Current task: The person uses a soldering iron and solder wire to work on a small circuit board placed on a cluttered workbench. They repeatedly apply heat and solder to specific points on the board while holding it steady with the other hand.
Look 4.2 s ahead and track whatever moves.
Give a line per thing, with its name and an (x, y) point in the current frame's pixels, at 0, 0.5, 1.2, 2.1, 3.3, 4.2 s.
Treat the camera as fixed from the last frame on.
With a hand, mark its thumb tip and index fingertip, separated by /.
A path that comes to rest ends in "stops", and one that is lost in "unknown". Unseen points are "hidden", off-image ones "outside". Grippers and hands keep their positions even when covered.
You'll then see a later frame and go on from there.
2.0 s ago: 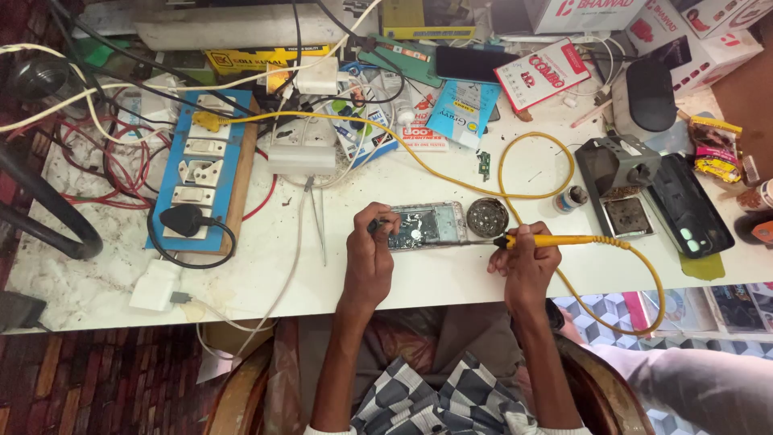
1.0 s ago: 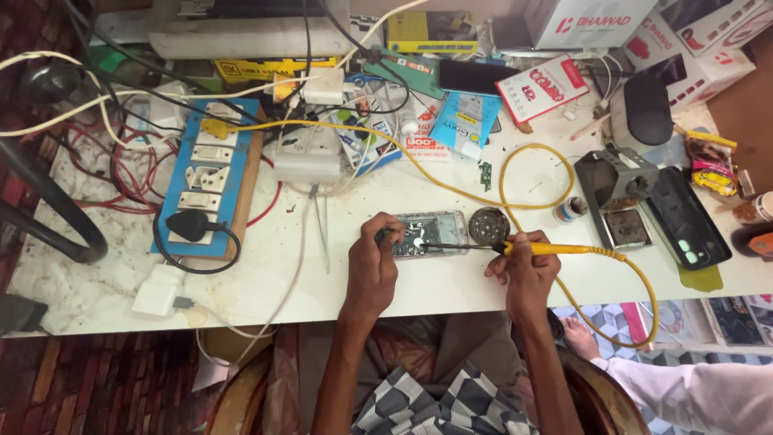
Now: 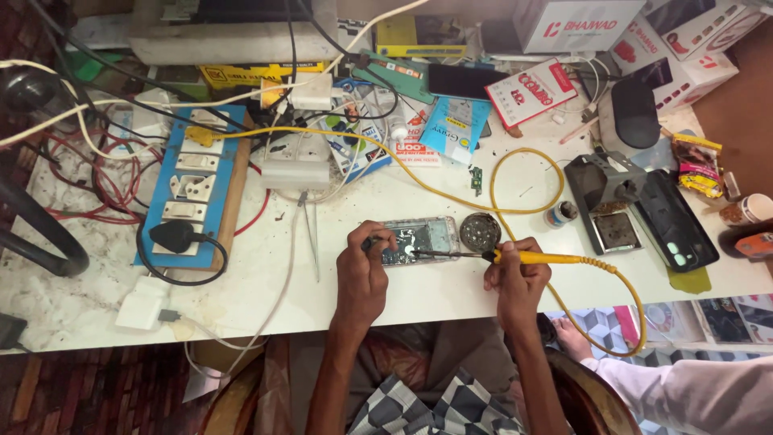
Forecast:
dark-handled screwdriver: (370, 244) (367, 215) (372, 219) (374, 226) stops
left hand: (379, 238)/(378, 224) (378, 214)/(381, 201) (384, 217)/(383, 203) (384, 223)/(383, 207) (387, 225)/(385, 212) (386, 224)/(384, 215)

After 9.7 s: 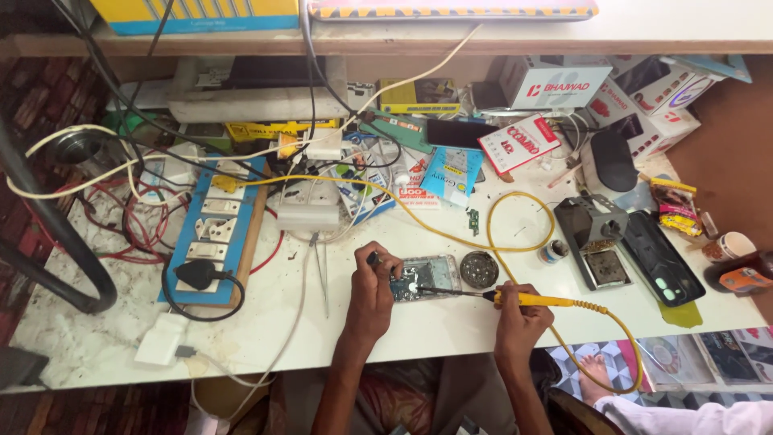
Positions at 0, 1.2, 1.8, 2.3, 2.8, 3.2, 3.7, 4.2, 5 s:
right hand: (510, 282)/(500, 290) (526, 279)/(511, 288) (504, 276)/(495, 289) (516, 285)/(507, 286) (541, 289)/(519, 294) (526, 280)/(521, 286) (503, 279)/(503, 294) (503, 276)/(504, 292) (504, 271)/(502, 286)

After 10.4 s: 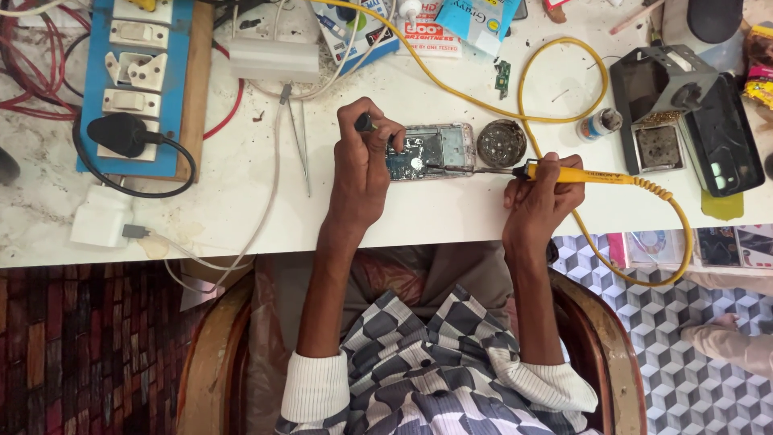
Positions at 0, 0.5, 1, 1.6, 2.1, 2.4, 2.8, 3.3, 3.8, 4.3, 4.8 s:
right hand: (554, 153)/(549, 175) (556, 151)/(548, 178) (559, 151)/(550, 177) (559, 152)/(549, 177) (554, 153)/(548, 177) (557, 152)/(549, 179) (554, 154)/(547, 177) (541, 154)/(537, 172) stops

